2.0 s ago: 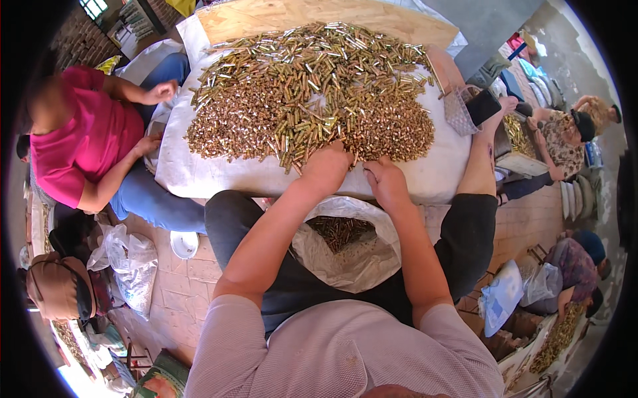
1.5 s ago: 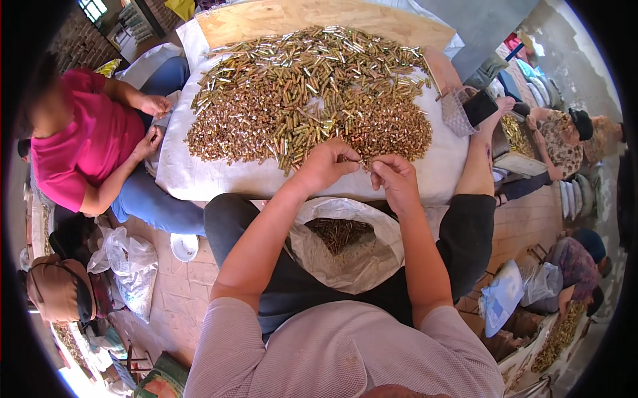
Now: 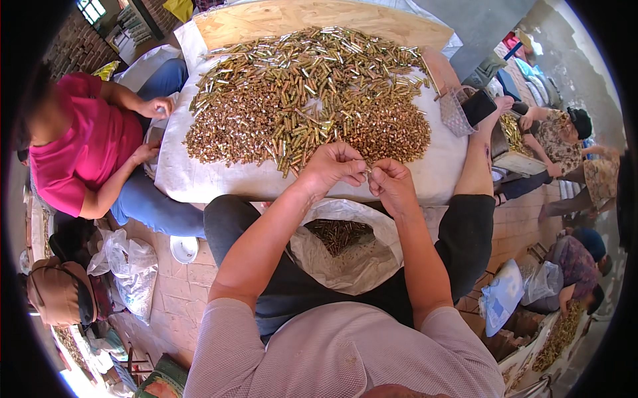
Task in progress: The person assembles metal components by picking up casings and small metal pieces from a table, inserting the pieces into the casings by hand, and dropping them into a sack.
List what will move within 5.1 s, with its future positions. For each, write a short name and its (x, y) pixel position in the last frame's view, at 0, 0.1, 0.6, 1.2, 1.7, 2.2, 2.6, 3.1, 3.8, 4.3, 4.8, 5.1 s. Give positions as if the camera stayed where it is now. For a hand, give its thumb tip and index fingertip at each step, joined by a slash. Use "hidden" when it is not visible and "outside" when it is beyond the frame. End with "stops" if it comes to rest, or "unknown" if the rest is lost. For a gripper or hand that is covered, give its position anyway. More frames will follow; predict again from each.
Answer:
brass tube casing: hidden hidden hidden hidden (350, 160) (355, 160) (362, 164) (364, 166) (366, 175) hidden hidden hidden
left hand: (364, 163)/(360, 162) (363, 163)/(361, 162) (368, 163)/(368, 163) (352, 166)/(346, 163) (347, 163)/(345, 158) (347, 162)/(345, 158) (357, 166)/(357, 163) (360, 169)/(361, 165) (365, 167)/(366, 167) (335, 159)/(333, 148) (340, 142)/(336, 139) (353, 146)/(353, 149)
right hand: (375, 168)/(373, 168) (376, 167)/(373, 167) (378, 172)/(377, 168) (369, 173)/(371, 170) (366, 175)/(367, 172) (369, 176)/(367, 170) (376, 168)/(374, 161) (374, 171)/(373, 164) (381, 170)/(379, 169) (362, 172)/(362, 166) (363, 168)/(363, 168) (372, 160)/(367, 159)

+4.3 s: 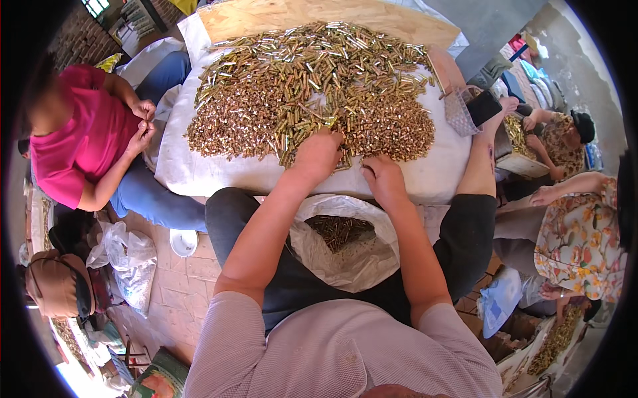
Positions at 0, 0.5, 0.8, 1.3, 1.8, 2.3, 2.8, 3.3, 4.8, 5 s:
brass tube casing: hidden hidden (355, 153) (363, 148) (367, 157) (371, 160) (379, 163) (364, 169) hidden hidden
small copper-colored metal piece: hidden (363, 161) (369, 158) (376, 158) (373, 161) hidden hidden hidden hidden hidden
left hand: (338, 155)/(337, 144) (344, 137)/(340, 134) (357, 142)/(357, 145) (359, 152)/(362, 149) (362, 145)/(364, 143) (365, 153)/(365, 151) (369, 156)/(371, 154) (345, 140)/(344, 134) (351, 142)/(350, 139) (355, 146)/(353, 144)
right hand: (366, 168)/(366, 162) (367, 165)/(366, 165) (376, 157)/(371, 156) (382, 156)/(379, 157) (383, 157)/(378, 159) (384, 158)/(381, 160) (390, 158)/(387, 162) (379, 169)/(380, 167) (382, 168)/(382, 167) (376, 166)/(376, 163)

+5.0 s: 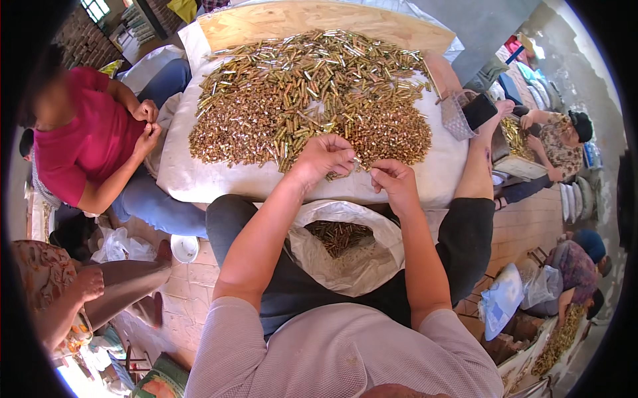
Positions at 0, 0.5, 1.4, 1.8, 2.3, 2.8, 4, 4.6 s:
brass tube casing: (357, 161) (364, 166) (364, 172) hidden hidden hidden hidden hidden
brass tube casing: hidden hidden hidden hidden hidden (353, 156) (373, 172) hidden
left hand: (353, 152)/(351, 151) (362, 159)/(358, 159) (362, 159)/(359, 158) (332, 168)/(332, 163) (338, 160)/(337, 157) (355, 155)/(355, 148) (367, 162)/(366, 162) (345, 174)/(345, 169)
right hand: (373, 172)/(373, 169) (372, 170)/(371, 165) (376, 173)/(375, 171) (380, 181)/(379, 179) (385, 174)/(387, 169) (377, 168)/(376, 166) (380, 168)/(377, 165) (368, 198)/(365, 196)

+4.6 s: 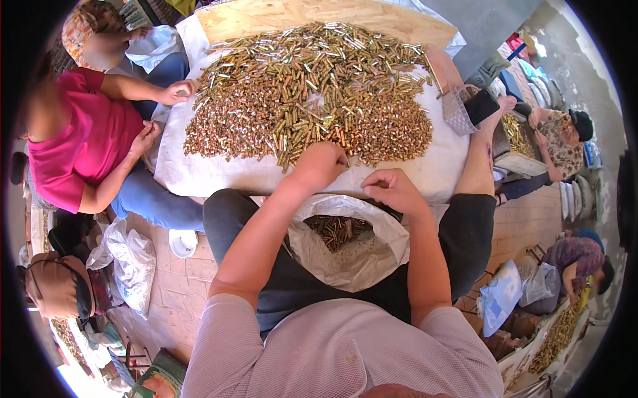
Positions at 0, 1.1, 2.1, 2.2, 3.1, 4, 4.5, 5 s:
brass tube casing: hidden (358, 161) (370, 166) (371, 166) (358, 171) hidden hidden hidden
brass tube casing: hidden hidden hidden hidden hidden (344, 160) (360, 163) (358, 156)
left hand: (344, 168)/(344, 163) (353, 165)/(354, 163) (364, 168)/(367, 168) (366, 169)/(368, 168) (355, 160)/(356, 160) (337, 163)/(339, 158) (355, 169)/(356, 165) (357, 155)/(359, 146)
right hand: (367, 192)/(364, 190) (374, 159)/(370, 157) (381, 161)/(375, 162) (381, 161)/(376, 162) (371, 170)/(368, 168) (374, 168)/(378, 164) (371, 164)/(369, 164) (374, 161)/(371, 161)

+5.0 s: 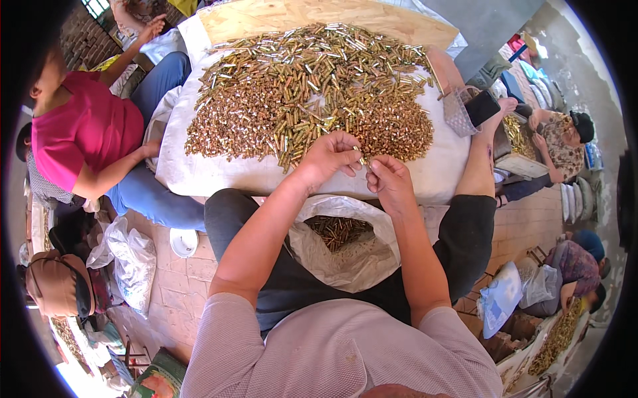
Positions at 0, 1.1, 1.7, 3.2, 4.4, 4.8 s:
brass tube casing: (360, 157) (369, 165) (375, 164) hidden hidden hidden
left hand: (359, 155)/(361, 147) (365, 160)/(364, 156) (366, 158)/(367, 155) (307, 159)/(310, 159) (357, 166)/(365, 160) (358, 166)/(365, 163)

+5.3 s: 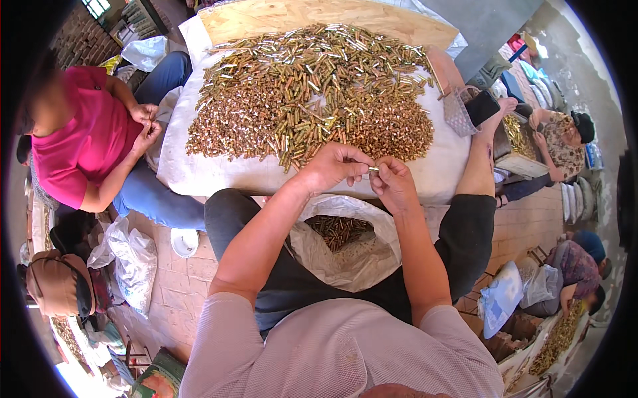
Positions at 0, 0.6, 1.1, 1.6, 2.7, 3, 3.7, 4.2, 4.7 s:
brass tube casing: hidden hidden (349, 161) (357, 159) (367, 166) (365, 170) hidden hidden hidden
left hand: (365, 171)/(372, 167) (322, 173)/(330, 173) (346, 163)/(349, 158) (353, 152)/(354, 148) (361, 157)/(361, 158) (358, 151)/(357, 153) (334, 165)/(331, 159) (351, 150)/(353, 143) (355, 151)/(354, 149)
right hand: (384, 164)/(378, 165) (377, 176)/(377, 172) (374, 166)/(375, 161) (372, 165)/(374, 162) (377, 167)/(375, 164) (383, 167)/(381, 165) (378, 165)/(377, 158) (375, 162)/(374, 162) (374, 161)/(371, 159)

